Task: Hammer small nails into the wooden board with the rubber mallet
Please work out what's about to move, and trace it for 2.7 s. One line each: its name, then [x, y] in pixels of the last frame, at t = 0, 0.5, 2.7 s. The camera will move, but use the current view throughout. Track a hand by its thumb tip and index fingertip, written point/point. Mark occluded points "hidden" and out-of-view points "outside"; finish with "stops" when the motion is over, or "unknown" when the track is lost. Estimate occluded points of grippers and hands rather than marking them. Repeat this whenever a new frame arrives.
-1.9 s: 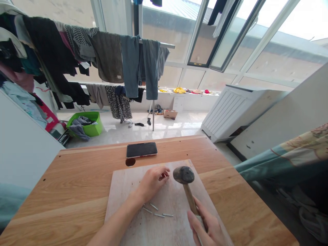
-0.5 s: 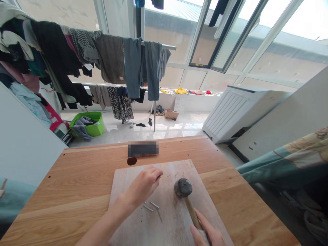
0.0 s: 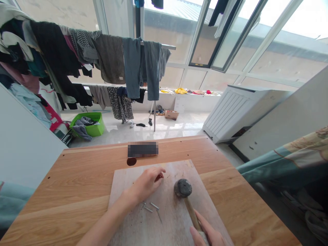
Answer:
rubber mallet: hidden [186, 200] [177, 201]
small silver nail: [154, 206] [154, 206] [154, 177]
left hand: [160, 179]/[166, 175] [159, 178]/[163, 173] [151, 178]/[155, 178]

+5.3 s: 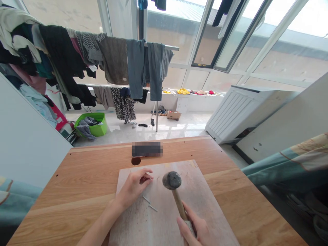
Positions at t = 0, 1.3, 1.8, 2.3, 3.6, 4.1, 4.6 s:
rubber mallet: hidden hidden hidden [167, 201] [177, 200] [170, 200] [162, 200]
small silver nail: [146, 200] [146, 187] [144, 179] [145, 177] [145, 181] stops
small silver nail: [153, 208] [153, 208] [153, 208] [153, 208] hidden [138, 179] [138, 178]
left hand: [150, 180]/[153, 175] [135, 195]/[143, 199] [133, 186]/[141, 190] [143, 180]/[147, 174] [143, 206]/[150, 208] [130, 185]/[140, 184] [136, 182]/[140, 175]

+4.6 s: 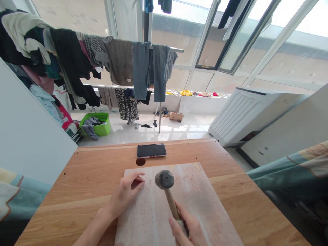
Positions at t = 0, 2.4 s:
rubber mallet: [171, 202] [260, 209]
left hand: [141, 182]/[145, 176] [157, 161]/[157, 150]

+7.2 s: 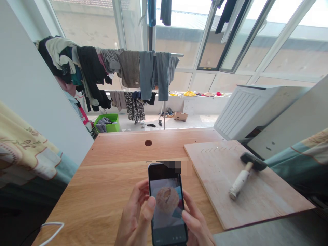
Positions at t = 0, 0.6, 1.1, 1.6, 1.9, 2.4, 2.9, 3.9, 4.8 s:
black smartphone: [167, 204] [173, 201] [174, 200] [175, 200] [174, 200] [174, 201] [175, 202] [175, 201] [176, 205]
right hand: [185, 209]/[177, 191] [190, 207]/[181, 189] [177, 222]/[187, 189] [185, 224]/[184, 187] [186, 226]/[183, 185] [188, 228]/[180, 183] [196, 215]/[186, 191] [191, 222]/[180, 186] [183, 215]/[193, 183]

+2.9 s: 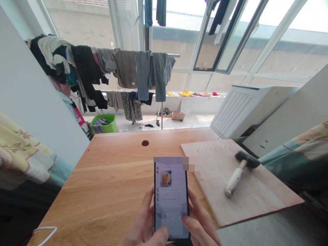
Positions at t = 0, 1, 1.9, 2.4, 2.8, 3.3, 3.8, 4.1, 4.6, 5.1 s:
left hand: [160, 230]/[155, 181] [162, 230]/[157, 180] [163, 238]/[159, 183] [162, 237]/[155, 179] [162, 235]/[157, 178] [163, 235]/[157, 178] [162, 235]/[156, 179] [163, 234]/[153, 178] [161, 229]/[149, 176] [162, 226]/[147, 177]
right hand: [192, 212]/[183, 190] [187, 220]/[177, 185] [180, 213]/[189, 182] [189, 210]/[183, 185] [191, 199]/[182, 177] [183, 203]/[182, 174] [179, 207]/[183, 177] [181, 212]/[184, 174] [174, 227]/[175, 181] [185, 222]/[180, 184]

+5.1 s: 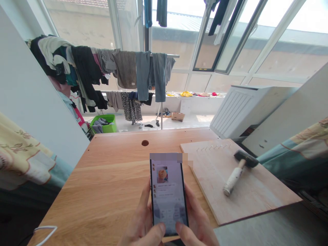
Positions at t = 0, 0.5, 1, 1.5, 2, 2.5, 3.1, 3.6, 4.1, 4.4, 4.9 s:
black smartphone: [169, 195] [169, 196] [172, 198] stops
left hand: [161, 223]/[147, 176] [162, 219]/[148, 176] [163, 222]/[151, 177] [158, 215]/[155, 180] [158, 220]/[156, 182] [157, 212]/[155, 180] [160, 220]/[158, 182] [156, 212]/[155, 181] [160, 218]/[155, 179] stops
right hand: [184, 219]/[179, 183] [178, 216]/[174, 181] [176, 210]/[176, 184] [183, 218]/[175, 183] [184, 220]/[178, 184] [189, 214]/[178, 186] [185, 204]/[178, 188] [186, 216]/[183, 190] [182, 207]/[175, 187] [190, 204]/[178, 186] [190, 207]/[183, 190]

